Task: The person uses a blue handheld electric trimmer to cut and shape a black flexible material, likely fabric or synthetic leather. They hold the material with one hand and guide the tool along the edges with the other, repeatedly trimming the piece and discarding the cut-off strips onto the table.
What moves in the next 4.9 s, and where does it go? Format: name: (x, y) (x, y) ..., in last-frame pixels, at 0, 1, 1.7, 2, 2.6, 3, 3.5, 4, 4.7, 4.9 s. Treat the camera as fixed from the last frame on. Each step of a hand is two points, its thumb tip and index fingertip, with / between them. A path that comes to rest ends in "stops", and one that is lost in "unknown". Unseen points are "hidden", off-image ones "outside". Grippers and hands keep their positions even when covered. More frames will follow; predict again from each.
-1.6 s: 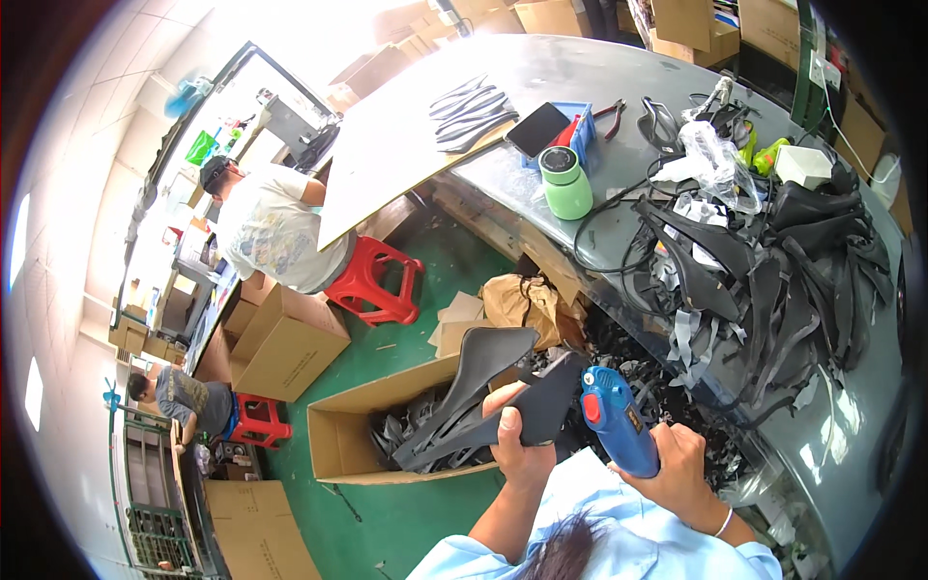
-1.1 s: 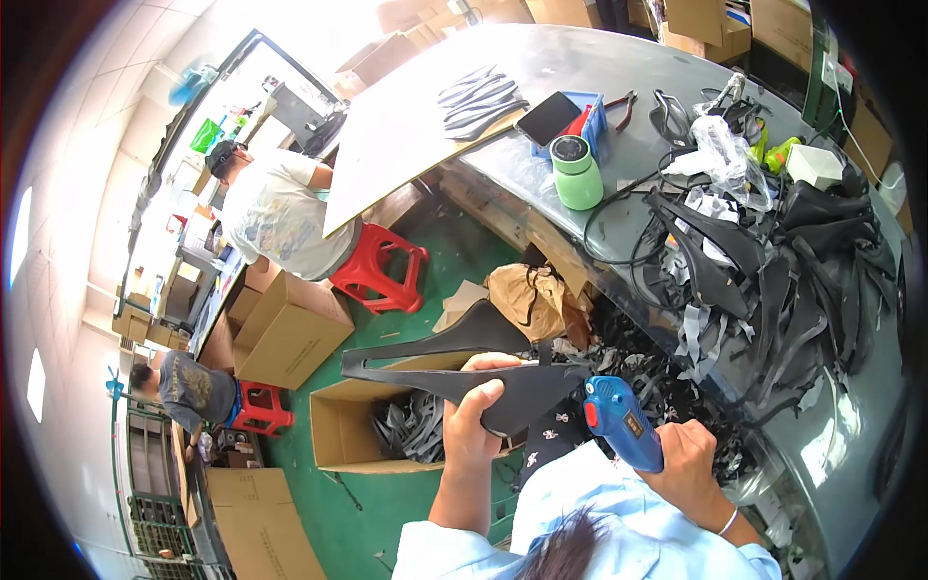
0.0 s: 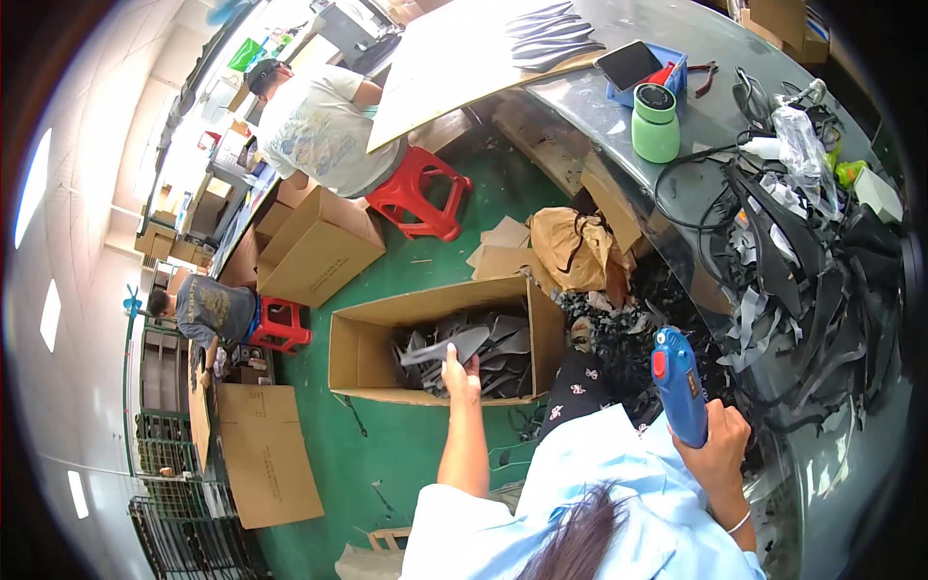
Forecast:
blue electric trimmer: (680, 386) (706, 390) (808, 314) (822, 312) (786, 282) (777, 277) (819, 292) (787, 321) (763, 336) (770, 336)
black forked fabric piece: (776, 246) (782, 242) (730, 249) (728, 291) (719, 316) (706, 311) (682, 308) (733, 348) (699, 355) (695, 354)
left hand: (451, 345)/(455, 345) (763, 248)/(758, 250) (692, 270)/(684, 253) (698, 322)/(700, 307) (694, 349)/(697, 345) (650, 346)/(656, 329) (653, 350)/(665, 344) (688, 407)/(684, 421) (649, 310)/(648, 305) (625, 294)/(621, 292)
right hand: (682, 429)/(704, 423) (690, 430)/(720, 424) (780, 330)/(784, 335) (791, 324)/(795, 326) (767, 324)/(787, 315) (762, 323)/(780, 321) (784, 326)/(804, 328) (754, 368)/(775, 363) (737, 389)/(759, 379) (737, 388)/(758, 381)

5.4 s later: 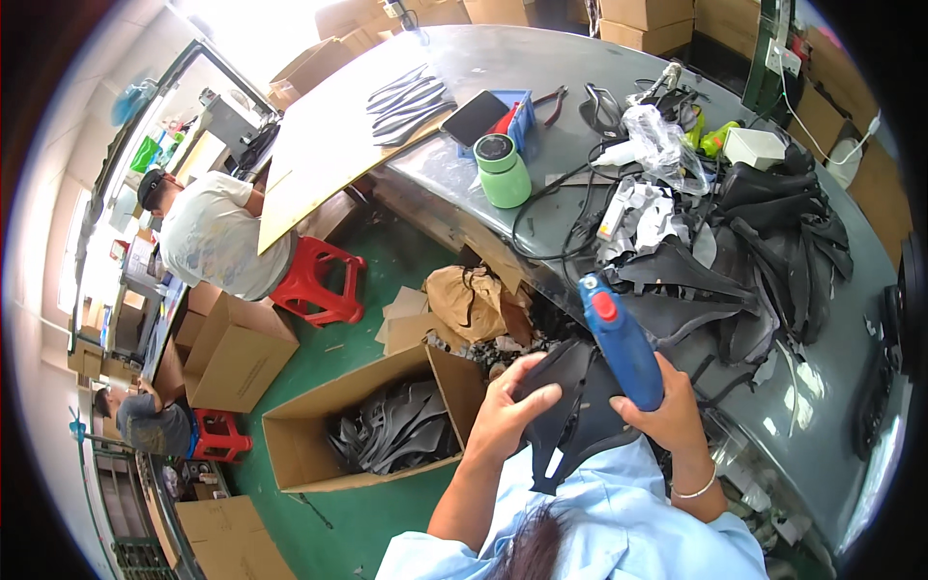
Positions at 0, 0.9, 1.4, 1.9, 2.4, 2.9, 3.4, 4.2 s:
blue electric trimmer: (622, 342) (582, 378) (551, 419) (550, 418) (595, 333) (615, 311) (570, 407) (567, 406)
black forked fabric piece: (573, 406) (496, 379) (475, 379) (490, 388) (567, 432) (534, 416) (434, 416) (393, 402)
left hand: (541, 379)/(546, 357) (445, 378)/(492, 344) (461, 424)/(450, 370) (488, 426)/(459, 373) (539, 409)/(540, 391) (552, 411)/(581, 376) (425, 421)/(437, 350) (451, 372)/(449, 340)
right hand: (615, 403)/(640, 381) (578, 441)/(620, 410) (557, 468)/(596, 442) (555, 467)/(597, 445) (586, 411)/(620, 373) (597, 394)/(616, 360) (569, 459)/(614, 434) (585, 440)/(617, 433)

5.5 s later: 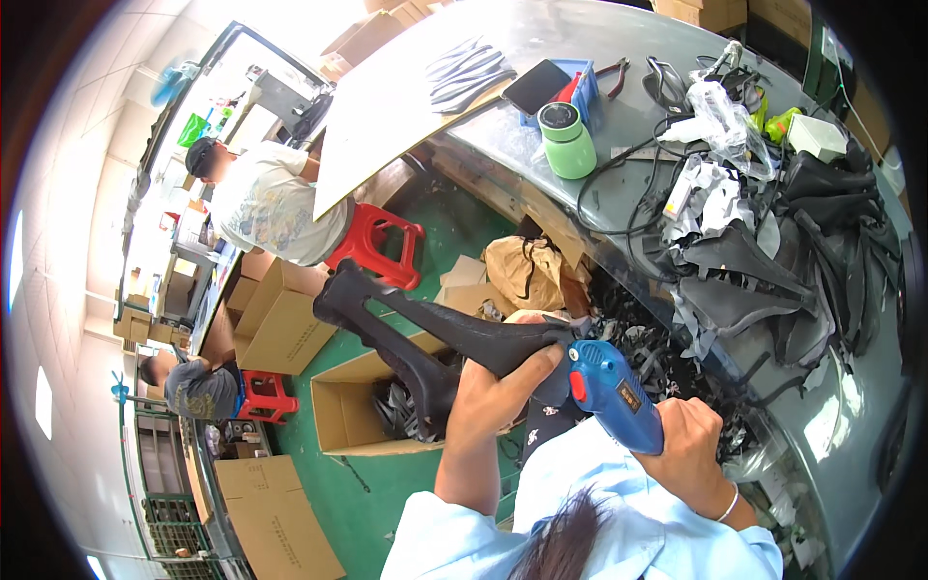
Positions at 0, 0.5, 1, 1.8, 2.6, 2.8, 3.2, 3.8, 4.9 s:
blue electric trimmer: (615, 396) (604, 408) (605, 413) (608, 403) (615, 400) (630, 395) (615, 416) (606, 420) (603, 405)
black forked fabric piece: (452, 336) (496, 323) (517, 359) (493, 373) (473, 412) (460, 381) (429, 358) (439, 372) (505, 367)
left hand: (552, 350)/(558, 329) (560, 361)/(566, 330) (593, 377)/(590, 349) (497, 332)/(483, 305) (551, 368)/(551, 337) (538, 369)/(549, 341) (537, 384)/(551, 362) (560, 390)/(575, 368) (508, 370)/(480, 338)
right hand: (631, 432)/(660, 427) (619, 448)/(651, 437) (610, 467)/(645, 441) (610, 462)/(645, 431) (631, 440)/(664, 431) (642, 434)/(673, 426) (641, 444)/(666, 438) (628, 452)/(656, 442) (611, 446)/(646, 438)

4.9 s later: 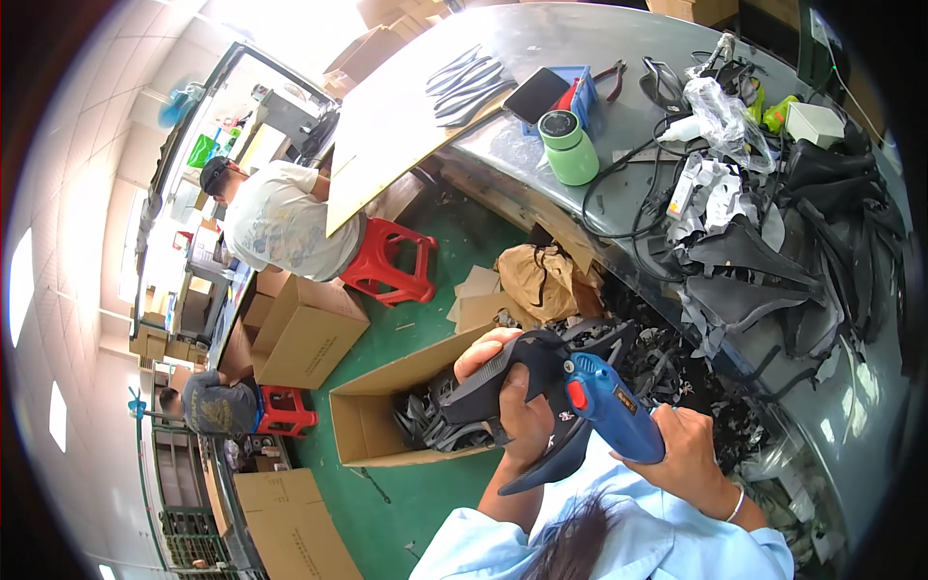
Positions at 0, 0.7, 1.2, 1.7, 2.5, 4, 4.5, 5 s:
blue electric trimmer: (613, 406) (613, 401) (608, 413) (640, 355) (637, 374) (620, 413) (656, 380) (644, 388)
black forked fabric piece: (515, 371) (515, 373) (532, 379) (596, 417) (496, 364) (463, 362) (444, 363) hidden
left hand: (518, 374)/(490, 344) (546, 370)/(531, 334) (570, 381)/(581, 351) (618, 444)/(633, 398) (513, 374)/(507, 339) (521, 382)/(531, 349) (443, 374)/(445, 370) (510, 395)/(517, 396)
right hand: (623, 446)/(657, 436) (636, 435)/(663, 427) (627, 446)/(655, 435) (633, 424)/(666, 393) (630, 432)/(666, 408) (636, 457)/(663, 440) (649, 436)/(677, 412) (641, 442)/(669, 418)

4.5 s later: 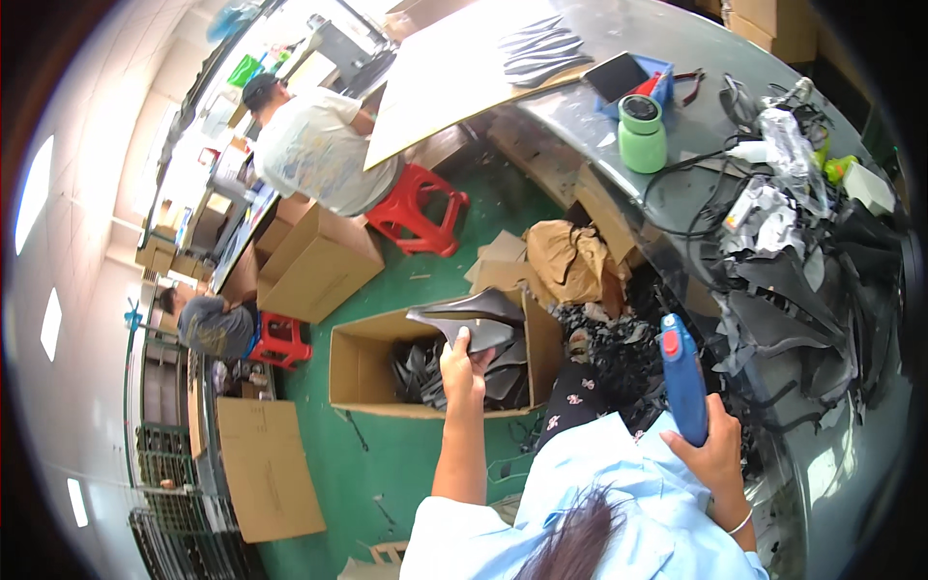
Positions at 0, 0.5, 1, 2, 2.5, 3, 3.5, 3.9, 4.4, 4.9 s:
blue electric trimmer: (683, 381) (669, 387) (664, 413) (739, 333) (735, 336) (759, 326) (676, 374) (737, 316) (738, 316) (640, 398)
black forked fabric piece: (779, 300) (779, 300) (799, 310) (666, 338) (678, 383) (658, 375) (628, 347) (662, 394) (631, 350) (599, 328)
left hand: (465, 330)/(466, 327) (521, 367)/(527, 369) (766, 280)/(770, 244) (693, 386)/(700, 385) (651, 377)/(634, 341) (615, 350)/(636, 335) (601, 353)/(609, 314) (617, 364)/(656, 361) (573, 359)/(611, 329) (570, 389)/(588, 316)
right hand: (665, 436)/(696, 418) (656, 440)/(687, 423) (662, 450)/(689, 435) (700, 381)/(732, 372) (716, 392)/(744, 377) (717, 385)/(742, 367) (653, 431)/(700, 413) (717, 378)/(741, 357) (691, 380)/(727, 361) (641, 446)/(672, 433)

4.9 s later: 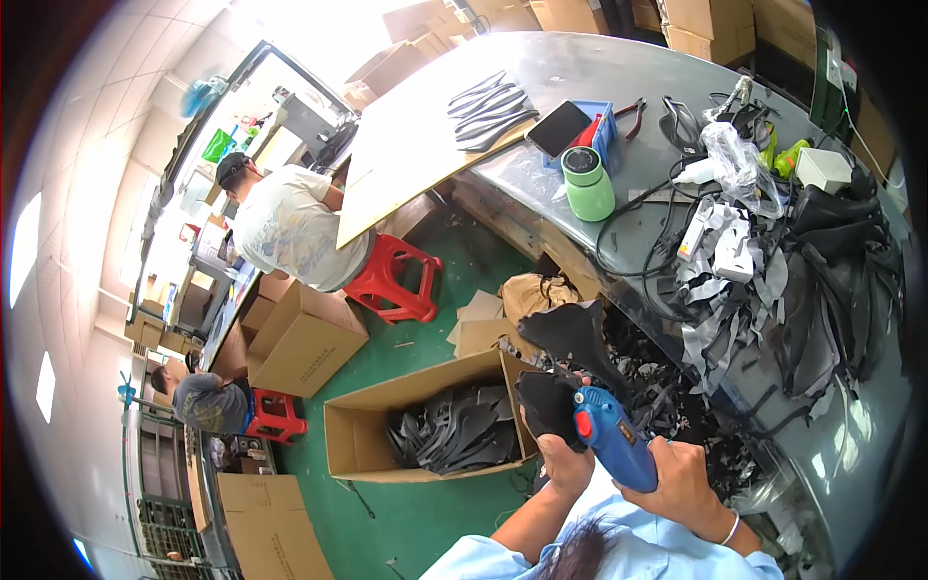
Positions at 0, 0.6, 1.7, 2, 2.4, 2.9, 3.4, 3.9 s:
blue electric trimmer: (615, 438) (621, 433) (665, 371) (627, 433) stops
black forked fabric piece: (558, 384) (583, 372) (562, 413) (502, 430) (505, 440) (482, 408) (485, 416) (473, 406)
left hand: (539, 443)/(553, 372) (568, 440)/(563, 381) (563, 412)/(599, 371) (505, 432)/(522, 370) (522, 432)/(532, 373) (554, 387)/(551, 360) (549, 388)/(538, 359) (563, 395)/(560, 365)
right hand: (623, 481)/(652, 464) (635, 475)/(661, 460) (636, 450)/(680, 416) (614, 494)/(663, 466) (620, 494)/(666, 466) (634, 478)/(675, 459) (630, 482)/(671, 461) (631, 482)/(669, 463)

